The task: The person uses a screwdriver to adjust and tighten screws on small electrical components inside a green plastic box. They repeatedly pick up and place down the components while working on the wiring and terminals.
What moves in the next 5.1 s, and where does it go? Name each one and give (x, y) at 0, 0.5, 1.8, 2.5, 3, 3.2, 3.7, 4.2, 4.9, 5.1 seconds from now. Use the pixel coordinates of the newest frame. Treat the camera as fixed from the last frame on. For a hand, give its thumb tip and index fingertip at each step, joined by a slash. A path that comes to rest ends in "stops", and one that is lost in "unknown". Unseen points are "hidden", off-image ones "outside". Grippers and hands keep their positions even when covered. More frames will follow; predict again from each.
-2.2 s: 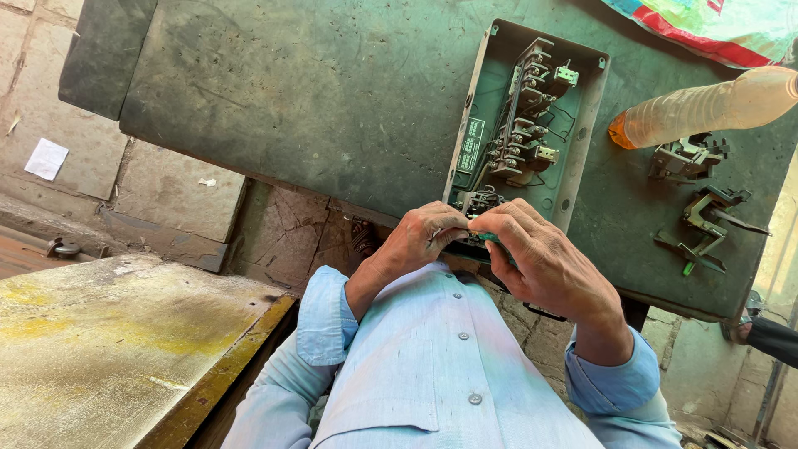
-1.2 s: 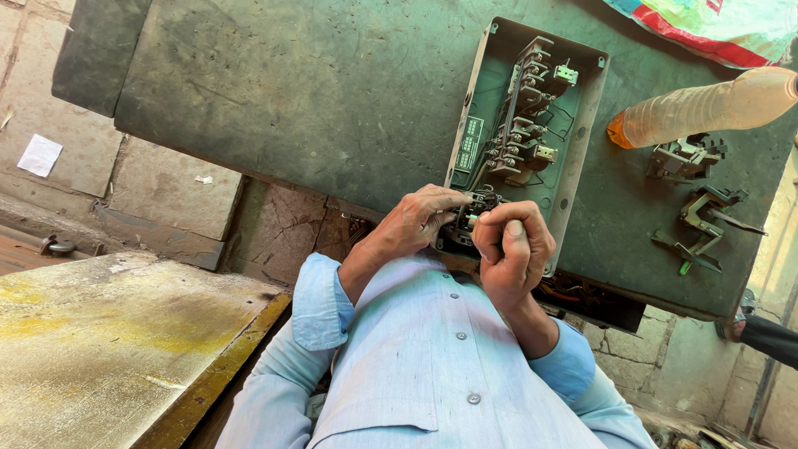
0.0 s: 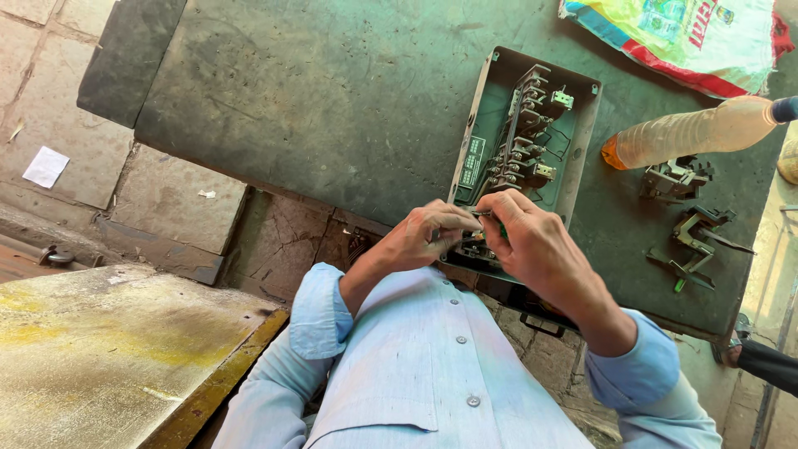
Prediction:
small wired contact block: (439, 233) (447, 236) (457, 233) (458, 234) (455, 234) (455, 232) (455, 229) stops
left hand: (460, 237)/(479, 226) (470, 249)/(470, 239) (486, 251)/(487, 240) (483, 253)/(483, 238) (475, 250)/(474, 236) (479, 245)/(477, 234) (482, 245)/(479, 233) (479, 238)/(478, 225) stops
right hand: (481, 219)/(482, 205) (487, 229)/(474, 253) (508, 225)/(484, 232) (516, 217)/(487, 229) (516, 216)/(487, 230) (497, 219)/(479, 244) (514, 216)/(483, 241) (509, 209)/(479, 229) (508, 216)/(480, 236) (504, 221)/(477, 243)

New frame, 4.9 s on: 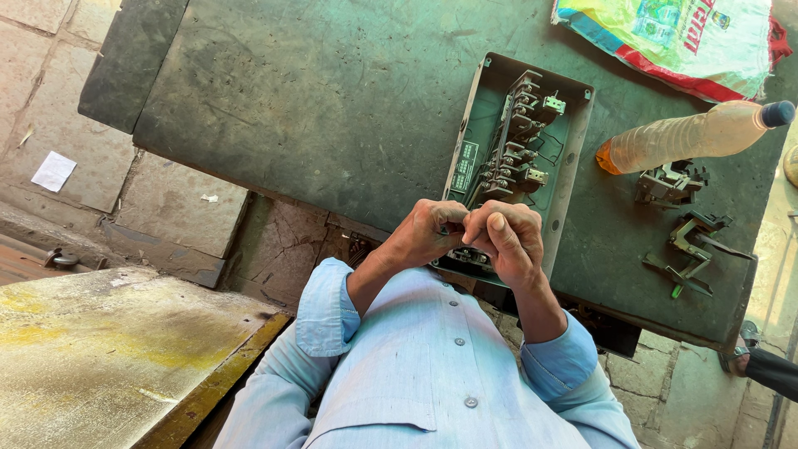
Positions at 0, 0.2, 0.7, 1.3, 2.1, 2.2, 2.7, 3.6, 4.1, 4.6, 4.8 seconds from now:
right hand: (498, 218)/(472, 239) (494, 224)/(469, 245) (499, 210)/(482, 207) (501, 192)/(484, 186) (479, 203)/(455, 213) (497, 191)/(476, 186) (510, 196)/(489, 193) (480, 208)/(457, 224) (508, 200)/(476, 209) (502, 190)/(471, 201) (501, 190)/(471, 201)

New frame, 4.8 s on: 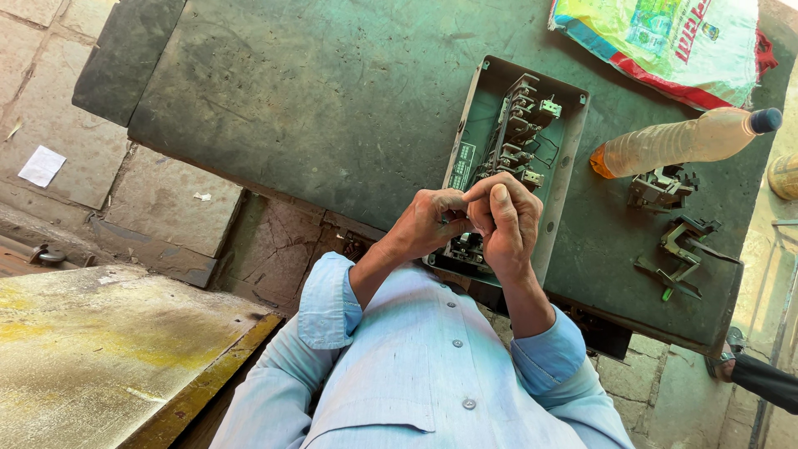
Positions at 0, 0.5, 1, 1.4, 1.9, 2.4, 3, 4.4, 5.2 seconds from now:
green-handled screwdriver: (464, 216) (464, 215) (486, 222) hidden hidden hidden hidden hidden hidden
left hand: (478, 229)/(476, 216) (477, 228)/(476, 217) (478, 226)/(476, 216) (466, 229)/(469, 215) (477, 226)/(478, 216) (470, 227)/(471, 219) (471, 229)/(470, 221) (467, 229)/(465, 229) (476, 221)/(474, 214)
right hand: (502, 187)/(471, 198) (502, 188)/(470, 199) (513, 183)/(489, 182) (477, 212)/(455, 213) (513, 185)/(490, 180) (509, 197)/(489, 192) (506, 194)/(490, 185) (500, 202)/(482, 193) (496, 202)/(475, 209)

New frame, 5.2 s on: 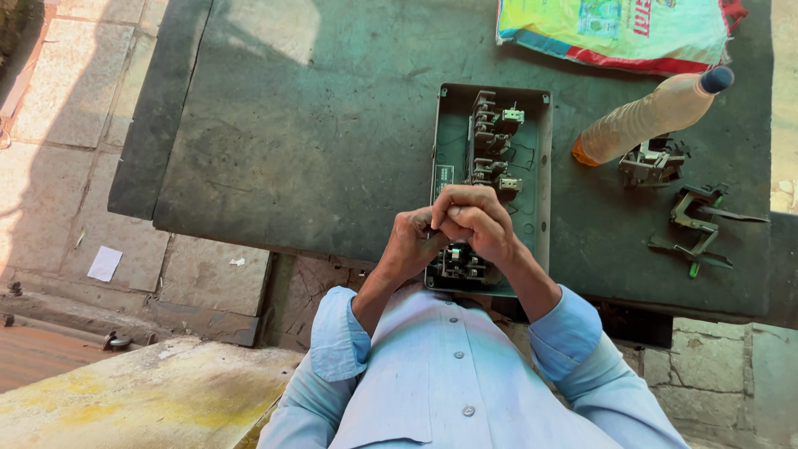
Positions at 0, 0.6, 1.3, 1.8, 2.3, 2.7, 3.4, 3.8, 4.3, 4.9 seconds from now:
green-handled screwdriver: hidden hidden hidden hidden hidden (438, 232) (460, 232) stops
small wired contact block: (428, 232) (429, 235) (423, 236) (423, 236) (426, 235) (438, 241) (442, 239) stops
left hand: (456, 233)/(453, 227) (456, 239)/(454, 232) (444, 238)/(446, 227) (446, 239)/(447, 228) (452, 240)/(449, 229) (432, 247)/(439, 236) (429, 244)/(429, 244) (430, 243)/(429, 241) (430, 244)/(431, 241) (428, 250)/(430, 240)
right hand: (458, 213)/(439, 224) (466, 198)/(446, 199) (448, 229)/(434, 240) (447, 218)/(433, 229) (443, 218)/(431, 240) (468, 206)/(443, 218) (447, 226)/(443, 206) (449, 227)/(446, 211) (454, 239)/(447, 221) (448, 234)/(447, 216)

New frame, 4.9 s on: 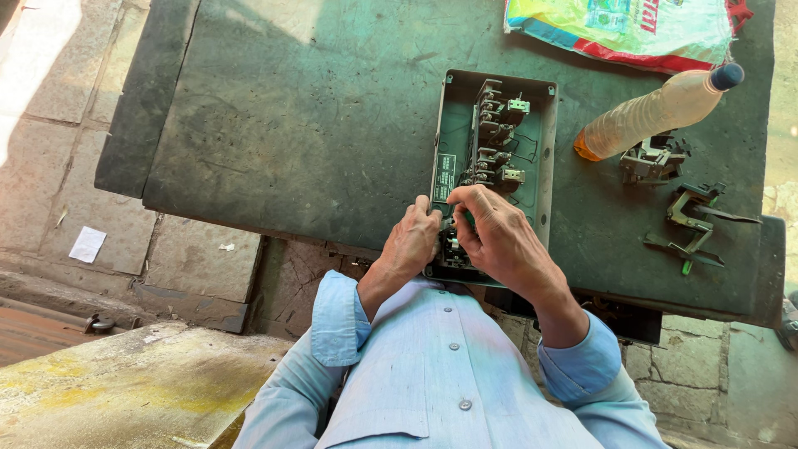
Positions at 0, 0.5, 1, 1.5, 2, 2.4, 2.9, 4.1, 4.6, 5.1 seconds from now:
green-handled screwdriver: (466, 216) (474, 213) (465, 213) (466, 214) (473, 213) (472, 212) (480, 219) (467, 220) (483, 214) (498, 208)
right hand: (455, 217)/(455, 198) (463, 212)/(466, 199) (453, 214)/(457, 204) (455, 214)/(460, 198) (459, 207)/(465, 194) (457, 212)/(463, 197) (468, 217)/(470, 199) (455, 223)/(461, 209) (441, 223)/(443, 211) (503, 188)/(512, 185)

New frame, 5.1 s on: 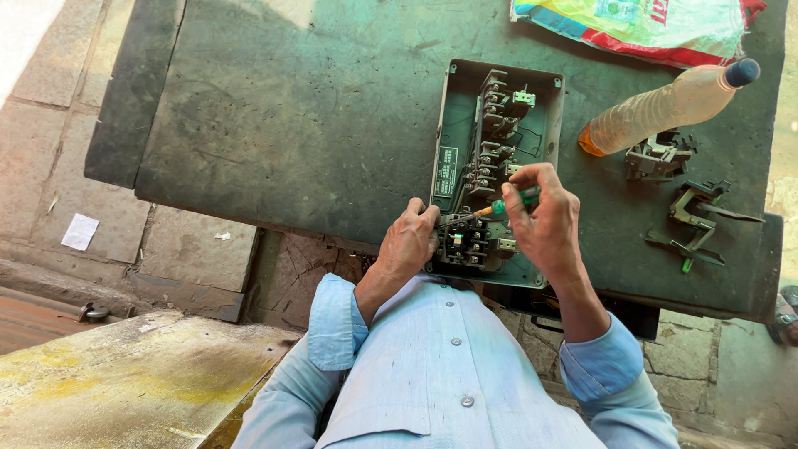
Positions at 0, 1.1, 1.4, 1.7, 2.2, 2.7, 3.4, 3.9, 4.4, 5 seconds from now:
green-handled screwdriver: (501, 206) (493, 207) (478, 217) (487, 221) (492, 234) (476, 235) (477, 232) (477, 230) (482, 234) (473, 239)
left hand: (433, 232)/(432, 222) (431, 232)/(433, 220) (431, 234)/(435, 223) (430, 237)/(433, 223) (433, 230)/(436, 219) (431, 247)/(433, 235) (426, 245)/(431, 235) (429, 245)/(431, 236) (431, 247)/(432, 233) (427, 258)/(427, 250)
right hand: (506, 186)/(516, 183) (492, 192)/(501, 181) (469, 211)/(472, 198) (489, 211)/(498, 194) (492, 228)/(499, 209) (464, 233)/(466, 215) (443, 241)/(443, 230) (469, 225)/(473, 206) (471, 230)/(474, 210) (465, 240)/(466, 218)

